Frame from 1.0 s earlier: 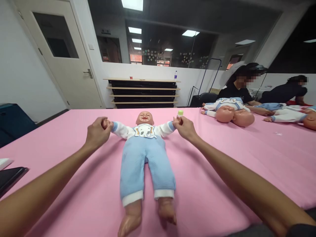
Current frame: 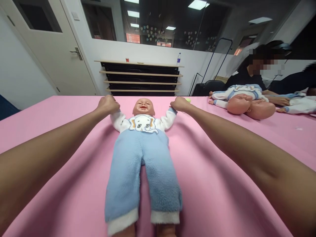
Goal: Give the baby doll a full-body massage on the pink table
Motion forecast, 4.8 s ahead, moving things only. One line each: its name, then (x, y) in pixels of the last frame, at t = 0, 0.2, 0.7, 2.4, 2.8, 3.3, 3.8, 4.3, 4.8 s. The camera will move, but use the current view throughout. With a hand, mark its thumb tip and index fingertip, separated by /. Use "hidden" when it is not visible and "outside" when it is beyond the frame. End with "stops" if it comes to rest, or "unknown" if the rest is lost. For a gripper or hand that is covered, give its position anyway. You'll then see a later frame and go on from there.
right hand: (173, 106)/(175, 109) (185, 105)/(186, 108) (188, 149)/(188, 147) (176, 103)/(175, 105) (181, 135)/(183, 136) (177, 148)/(180, 145) (182, 148)/(185, 148) (190, 116)/(188, 116) (162, 111)/(164, 110)

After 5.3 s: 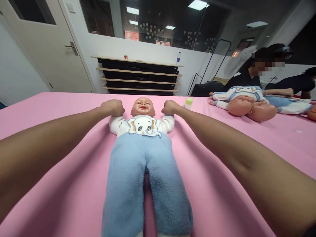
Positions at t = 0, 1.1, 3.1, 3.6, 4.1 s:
right hand: (164, 113)/(167, 112) (185, 151)/(187, 149) (184, 122)/(187, 123) (185, 145)/(187, 146) (181, 151)/(187, 147)

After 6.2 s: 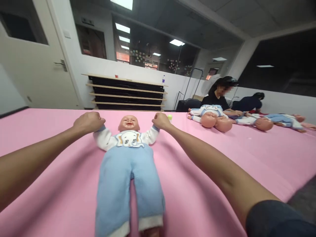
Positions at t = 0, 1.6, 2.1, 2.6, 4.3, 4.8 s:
baby doll in blue and white elephant outfit: (130, 159) (131, 159) (129, 159) (131, 164) stops
left hand: (103, 120)/(97, 123) (112, 123)/(107, 124) (112, 124)/(105, 125) (91, 134)/(86, 139) unknown
right hand: (155, 121)/(155, 121) (152, 123)/(153, 123) (151, 124)/(152, 124) (165, 127)/(165, 129) (163, 156)/(161, 149) (163, 156)/(163, 150)

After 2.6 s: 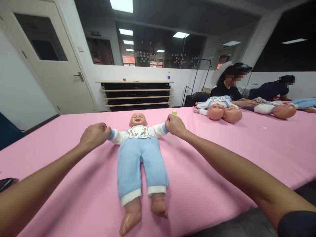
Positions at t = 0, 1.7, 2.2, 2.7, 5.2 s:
right hand: (169, 121)/(168, 122) (168, 146)/(166, 140) (169, 146)/(168, 141) (169, 145)/(168, 141) (169, 145)/(169, 143)

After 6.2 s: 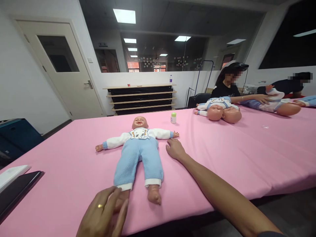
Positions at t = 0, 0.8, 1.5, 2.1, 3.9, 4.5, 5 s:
left hand: (123, 202)/(122, 186) (112, 195)/(112, 177) (115, 199)/(113, 197) (112, 199)/(113, 191) (144, 147)/(146, 147) (106, 202)/(107, 194) (104, 177)/(104, 169)
right hand: (167, 145)/(168, 144) (167, 145)/(167, 144) (176, 140)/(174, 130) (174, 139)/(172, 135) unknown

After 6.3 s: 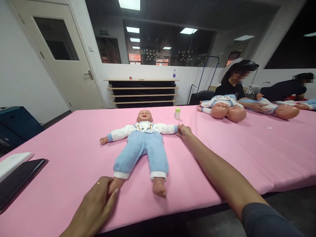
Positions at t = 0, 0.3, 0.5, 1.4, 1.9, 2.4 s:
left hand: (115, 187)/(113, 183) (121, 151)/(121, 142) (144, 142)/(147, 139) (110, 177)/(110, 173) (152, 144)/(155, 146) (112, 181)/(116, 178)
right hand: (178, 125)/(179, 125) (160, 113)/(161, 113) (145, 123)/(147, 120) (176, 119)/(177, 121) (148, 127)/(147, 123) (174, 121)/(176, 120)

